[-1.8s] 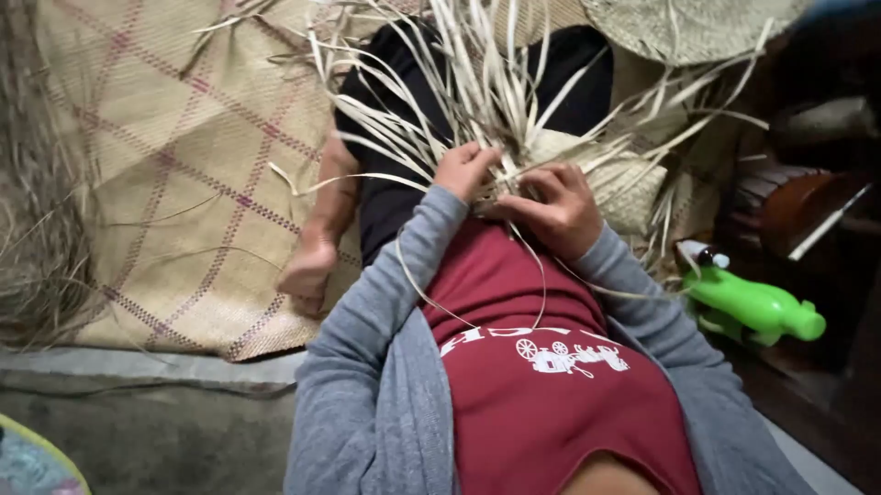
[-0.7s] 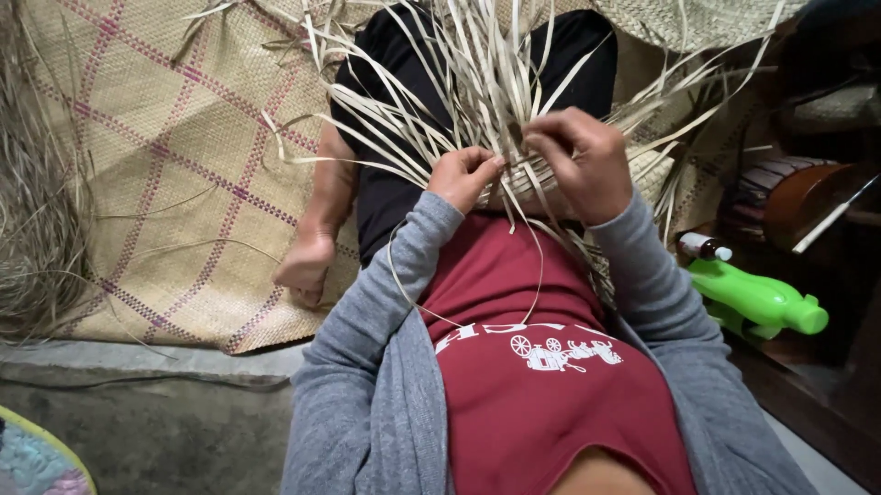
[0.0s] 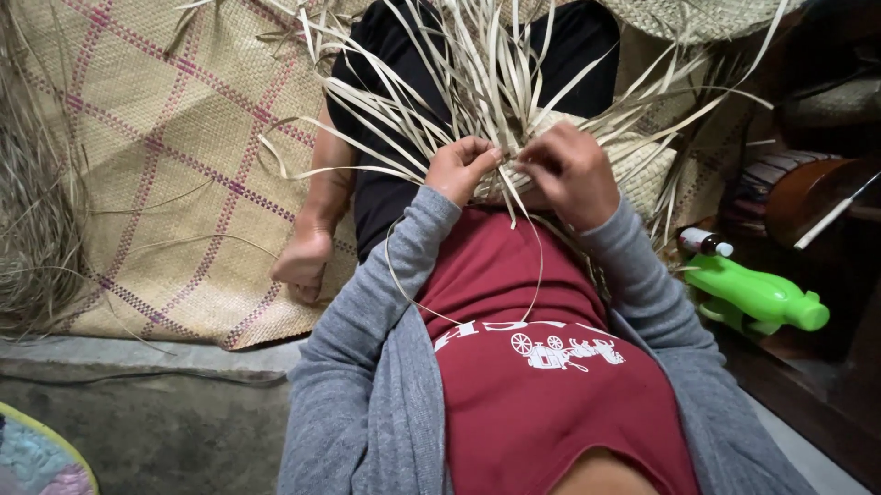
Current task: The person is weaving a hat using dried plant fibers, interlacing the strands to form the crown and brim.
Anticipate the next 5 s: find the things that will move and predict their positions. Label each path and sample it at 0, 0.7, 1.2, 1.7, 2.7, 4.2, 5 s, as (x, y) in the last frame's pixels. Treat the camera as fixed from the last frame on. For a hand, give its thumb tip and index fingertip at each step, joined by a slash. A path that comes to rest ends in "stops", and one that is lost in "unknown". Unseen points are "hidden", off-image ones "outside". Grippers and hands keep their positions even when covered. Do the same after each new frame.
left hand: (499, 156)/(499, 152) (513, 186)/(509, 161) (523, 189)/(513, 159) (504, 168)/(503, 162) (506, 166)/(504, 158) (518, 165)/(507, 173) (525, 168)/(507, 183)
right hand: (519, 162)/(523, 155) (499, 140)/(502, 133) (511, 128)/(515, 124) (515, 149)/(517, 140) (518, 149)/(520, 140) (524, 201)/(521, 203) (532, 198)/(536, 196)

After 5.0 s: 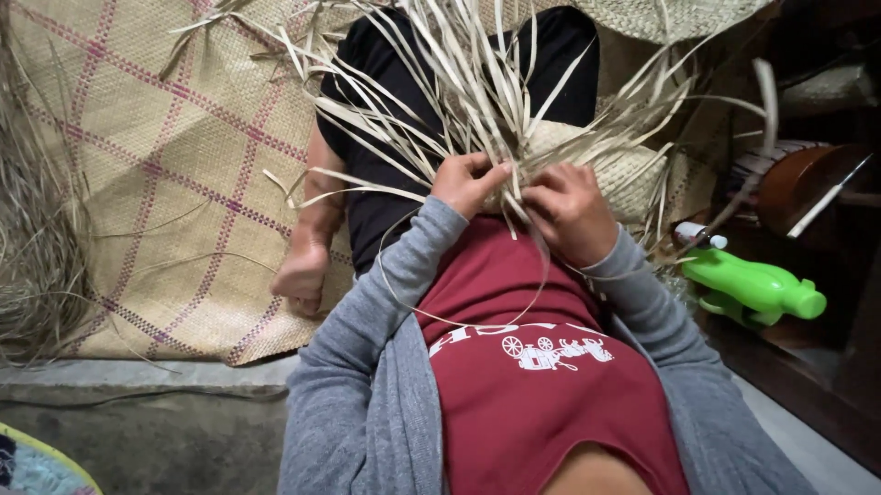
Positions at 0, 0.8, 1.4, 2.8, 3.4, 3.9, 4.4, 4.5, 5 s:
left hand: (514, 171)/(498, 186) (512, 167)/(502, 173) (520, 166)/(505, 175) (500, 168)/(493, 180) (528, 150)/(522, 152) (488, 200)/(476, 180) (497, 180)/(492, 178) (499, 182)/(494, 180) (498, 188)/(497, 184)
right hand: (523, 200)/(526, 198) (523, 179)/(523, 180) (550, 120)/(555, 117) (505, 178)/(509, 181) (496, 205)/(509, 150) (489, 213)/(509, 156) (490, 219)/(505, 173) (525, 194)/(528, 174) (523, 179)/(529, 172)

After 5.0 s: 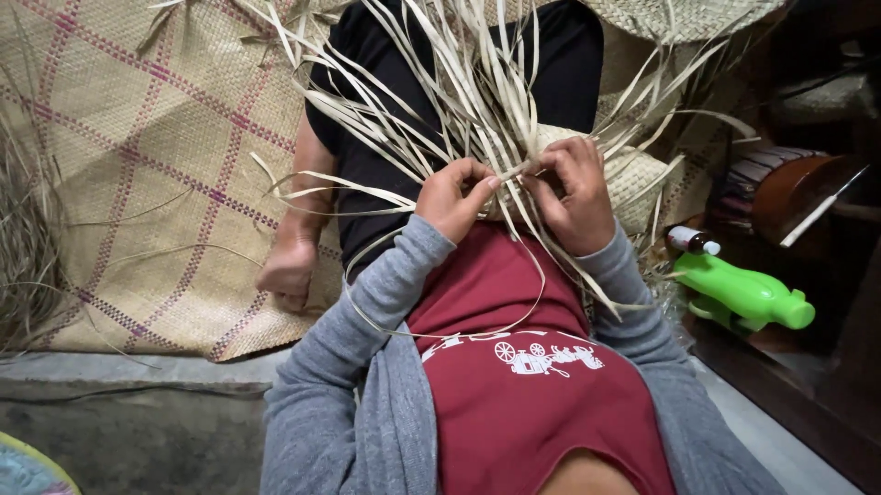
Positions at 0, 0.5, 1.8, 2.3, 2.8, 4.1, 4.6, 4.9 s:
right hand: (522, 176)/(529, 169) (699, 215)/(673, 213) (505, 185)/(519, 186) (508, 171)/(506, 176) (523, 178)/(518, 174) (513, 175)/(525, 171) (633, 104)/(646, 113) (695, 90)/(717, 90)

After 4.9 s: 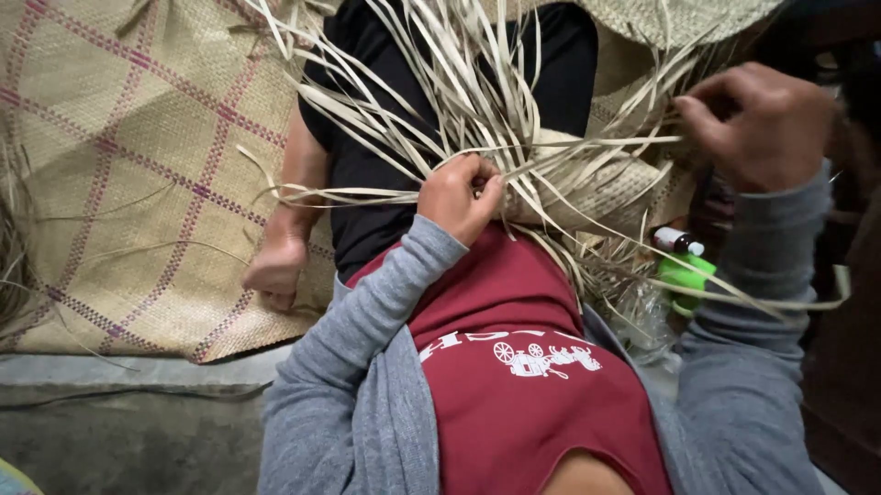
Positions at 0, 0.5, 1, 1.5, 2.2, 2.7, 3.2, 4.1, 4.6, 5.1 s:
partly woven straw hat with loose fiber strands: (548, 176) (552, 174) (544, 177) (528, 171) (537, 177) (535, 169) (529, 165) (532, 156) (529, 153) (536, 164)
left hand: (495, 181)/(488, 185) (499, 178)/(494, 176) (494, 181)/(484, 179) (490, 176)/(478, 173) (481, 179)/(483, 167) (485, 173)/(489, 171) (485, 162)/(484, 148) (480, 152)/(482, 141) (474, 140)/(470, 143) (494, 155)/(487, 153)
right hand: (687, 95)/(708, 95) (744, 114)/(768, 117) outside outside/(875, 34) (493, 162)/(497, 159) (504, 194)/(505, 189) (490, 148)/(500, 135) (500, 150)/(500, 135) (506, 188)/(502, 166) (518, 140)/(530, 133)

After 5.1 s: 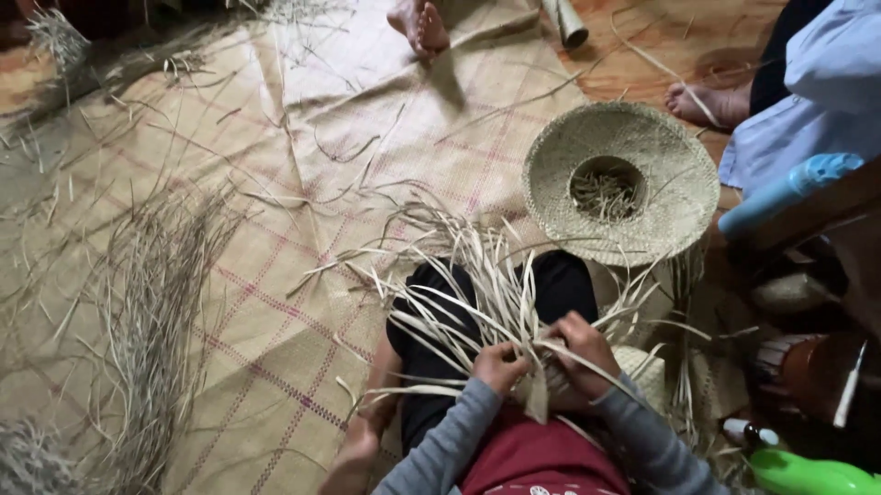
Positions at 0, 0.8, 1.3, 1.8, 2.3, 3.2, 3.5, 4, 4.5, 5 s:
partly woven straw hat with loose fiber strands: (564, 366) (560, 362) (563, 345) (553, 357) (559, 359) (549, 356) (549, 356) (549, 360) (551, 366) (556, 364)
left hand: (532, 363)/(527, 363) (519, 360)/(522, 357) (536, 335)/(522, 337) (538, 356)/(525, 360) (532, 364)/(528, 366) (488, 360)/(486, 346) (317, 376)/(322, 377) (449, 363)/(438, 347) (515, 389)/(516, 385) (519, 385)/(522, 381)
right hand: (541, 346)/(550, 340) (535, 398)/(536, 359) (533, 354)/(548, 353) (642, 379)/(650, 384) (524, 348)/(530, 346) (512, 397)/(516, 355) (511, 398)/(514, 359) (510, 401)/(512, 364) (527, 382)/(523, 367) (515, 385)/(510, 372)

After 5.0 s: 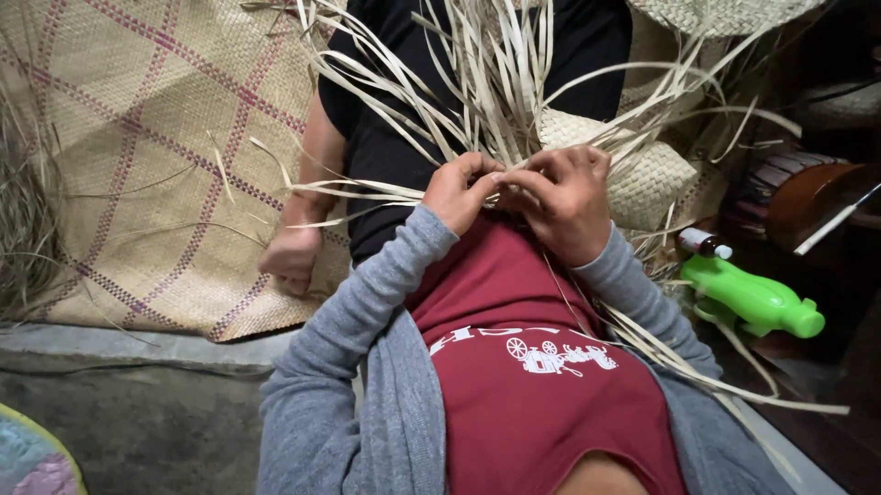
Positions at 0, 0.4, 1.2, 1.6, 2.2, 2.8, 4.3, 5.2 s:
right hand: (506, 189)/(505, 173) (515, 192)/(511, 176) (508, 180)/(496, 176) (524, 174)/(514, 167) (528, 171)/(525, 163) (528, 173)/(532, 169) unknown

